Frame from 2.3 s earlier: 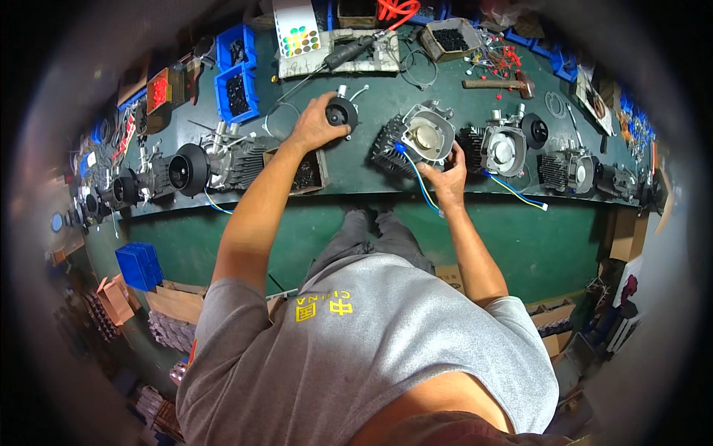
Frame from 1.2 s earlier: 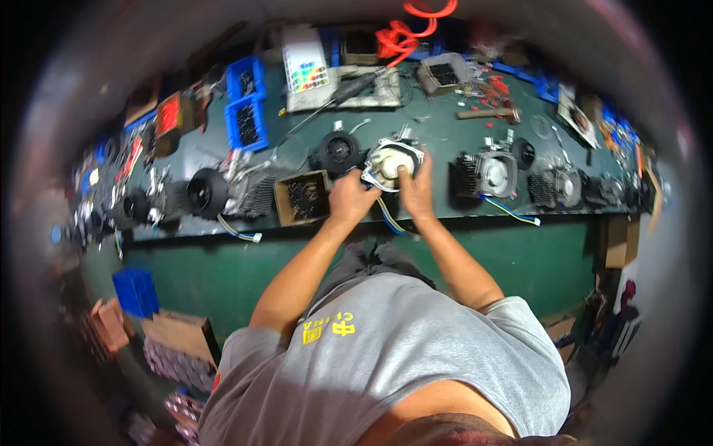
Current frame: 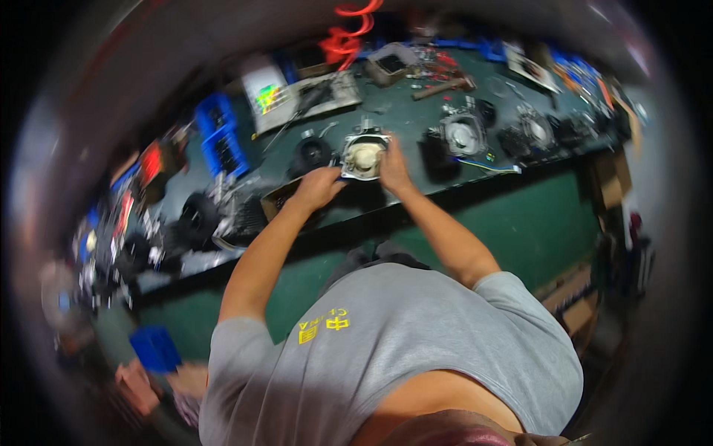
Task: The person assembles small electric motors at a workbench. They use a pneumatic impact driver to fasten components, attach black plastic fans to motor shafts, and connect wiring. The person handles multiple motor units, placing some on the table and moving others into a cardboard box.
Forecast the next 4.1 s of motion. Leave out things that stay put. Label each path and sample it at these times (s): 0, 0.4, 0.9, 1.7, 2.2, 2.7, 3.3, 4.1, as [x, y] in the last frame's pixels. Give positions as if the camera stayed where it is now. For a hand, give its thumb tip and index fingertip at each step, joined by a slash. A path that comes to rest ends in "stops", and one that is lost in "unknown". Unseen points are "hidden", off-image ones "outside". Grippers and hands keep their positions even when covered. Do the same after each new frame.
finned metal motor with cream core and wire lead: [363, 159] [366, 152] [370, 157] [375, 139] [382, 147] [383, 153] [377, 159] [377, 159]
left hand: [346, 185]/[339, 179] [356, 177]/[344, 175] [354, 182]/[348, 192] [352, 159]/[347, 160] [352, 162]/[348, 159] [347, 184]/[342, 178] [305, 286]/[291, 287] [251, 356]/[260, 348]
right hand: [384, 153]/[384, 133] [384, 145]/[384, 126] [389, 148]/[389, 128] [395, 128]/[394, 110] [400, 144]/[407, 128] [406, 142]/[413, 135] [414, 165]/[411, 165] [378, 235]/[381, 229]

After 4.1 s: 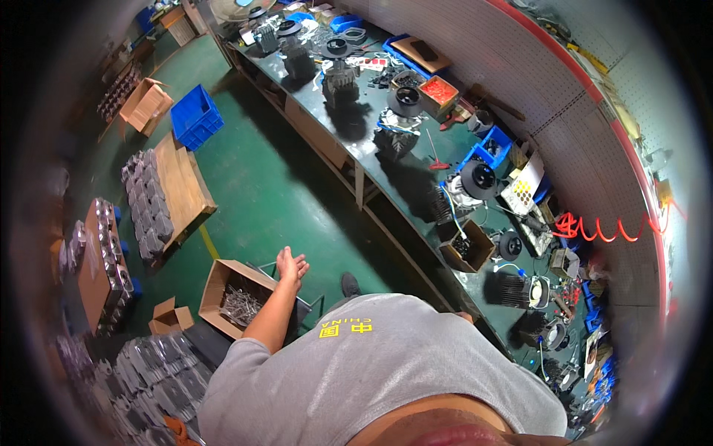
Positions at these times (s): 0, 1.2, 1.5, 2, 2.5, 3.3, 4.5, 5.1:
left hand: [283, 245]/[289, 249] [252, 172]/[246, 169] [233, 161]/[231, 170] [226, 118]/[225, 120] [249, 84]/[250, 85] [257, 85]/[256, 88] [285, 144]/[290, 145] [353, 255]/[356, 256]
right hand: [449, 315]/[451, 315] [363, 191]/[367, 196] [335, 174]/[340, 179] [316, 179]/[320, 185] [298, 181]/[299, 188] [265, 169]/[265, 178] [259, 224]/[259, 229] [271, 279]/[269, 282]

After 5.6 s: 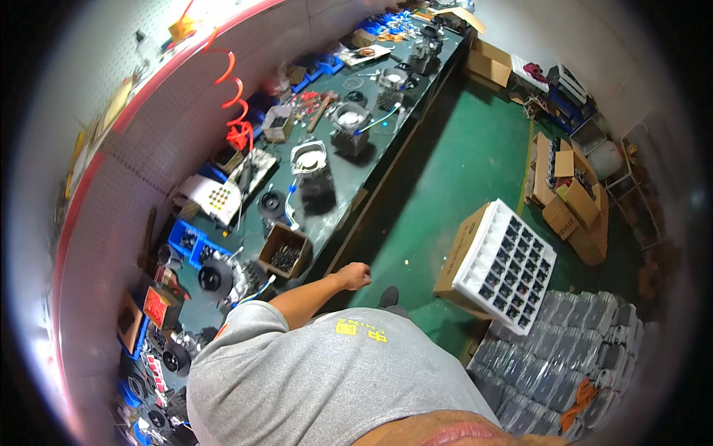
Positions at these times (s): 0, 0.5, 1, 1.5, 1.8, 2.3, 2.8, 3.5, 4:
finned metal motor with cream core and wire lead: [312, 169] [312, 169] [312, 169] [312, 169] [312, 169] [312, 169] [312, 169] [306, 213] [305, 214]
long flat metal hand tool: hidden [366, 73] [366, 73] [366, 73] [357, 73] [334, 42] [310, 147] [322, 158] [323, 157]
left hand: [368, 281]/[367, 278] [405, 180]/[404, 179] [393, 106]/[393, 107] [375, 99]/[372, 102] [380, 100]/[377, 104] [349, 92]/[340, 97] [306, 169]/[303, 173] [316, 172]/[305, 178] [317, 172]/[309, 172]
right hand: [428, 351]/[430, 352] [464, 222]/[463, 222] [423, 73]/[422, 72] [369, 83]/[364, 82] [361, 85]/[357, 82] [327, 66]/[325, 69] [317, 150]/[312, 152] [305, 168]/[289, 162] [304, 168]/[289, 162]

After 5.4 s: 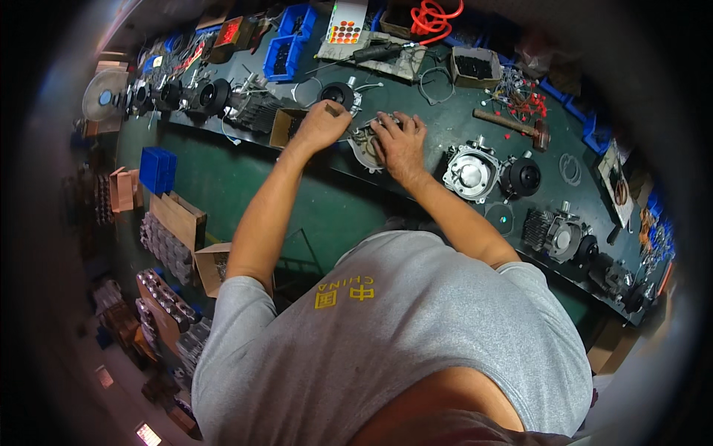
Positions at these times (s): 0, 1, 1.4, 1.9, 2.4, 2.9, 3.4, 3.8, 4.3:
long flat metal hand tool: [339, 115] [356, 168] [347, 108] [337, 166] [356, 154] stops
left hand: [345, 115]/[343, 120] [361, 154]/[359, 144] [352, 108]/[351, 108] [338, 180]/[339, 173] [339, 148]/[340, 133] [326, 144]/[327, 140] [333, 152]/[330, 152] [344, 171]/[339, 171] [350, 183]/[346, 182]
right hand: [378, 138]/[377, 120] [384, 125]/[383, 107] [386, 126]/[383, 107] [387, 125]/[385, 106] [393, 127]/[389, 108] [393, 124]/[382, 111] [395, 126]/[382, 112] stops

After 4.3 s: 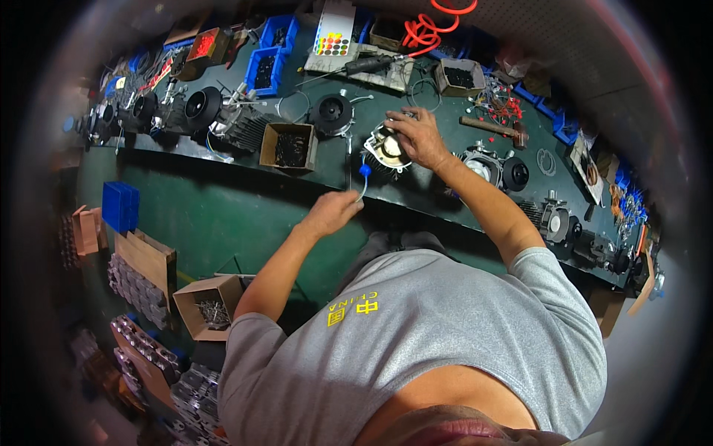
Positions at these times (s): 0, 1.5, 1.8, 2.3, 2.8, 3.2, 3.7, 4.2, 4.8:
black pneumatic driver with red coiled hose: [368, 65] [368, 65] [377, 65] [402, 55] [447, 130] [446, 113] [406, 87] [382, 84] [388, 86]
left hand: [356, 198]/[350, 198] [360, 79]/[355, 62] [371, 77]/[368, 65] [393, 64]/[398, 62] [426, 141]/[438, 119] [434, 128]/[453, 101] [407, 92]/[413, 73] [393, 75]/[388, 64] [411, 89]/[408, 79]
right hand: [403, 137]/[388, 123] [406, 138]/[401, 112] [420, 159]/[424, 138] [414, 86]/[419, 75] [370, 143]/[367, 135] [350, 149]/[351, 128] [401, 135]/[425, 113] [402, 150]/[419, 133] [401, 151]/[418, 133]

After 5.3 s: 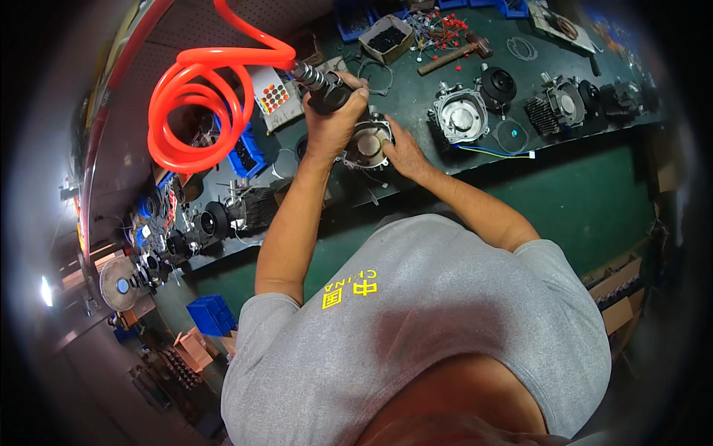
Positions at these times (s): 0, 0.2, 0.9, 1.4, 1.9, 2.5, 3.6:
black pneumatic driver with red coiled hose: [331, 95] [315, 99] [255, 145] [250, 166] [273, 160] [291, 123] [311, 154]
left hand: [364, 90]/[358, 83] [345, 87]/[340, 81] [268, 122]/[265, 117] [261, 142]/[257, 137] [287, 137]/[280, 132] [320, 111]/[318, 107] [328, 135]/[315, 129]
right hand: [385, 143]/[389, 117] [385, 141]/[390, 113] [382, 118]/[375, 104] [381, 117]/[383, 96] [380, 125]/[380, 107] [379, 124]/[380, 107] [383, 120]/[386, 113]

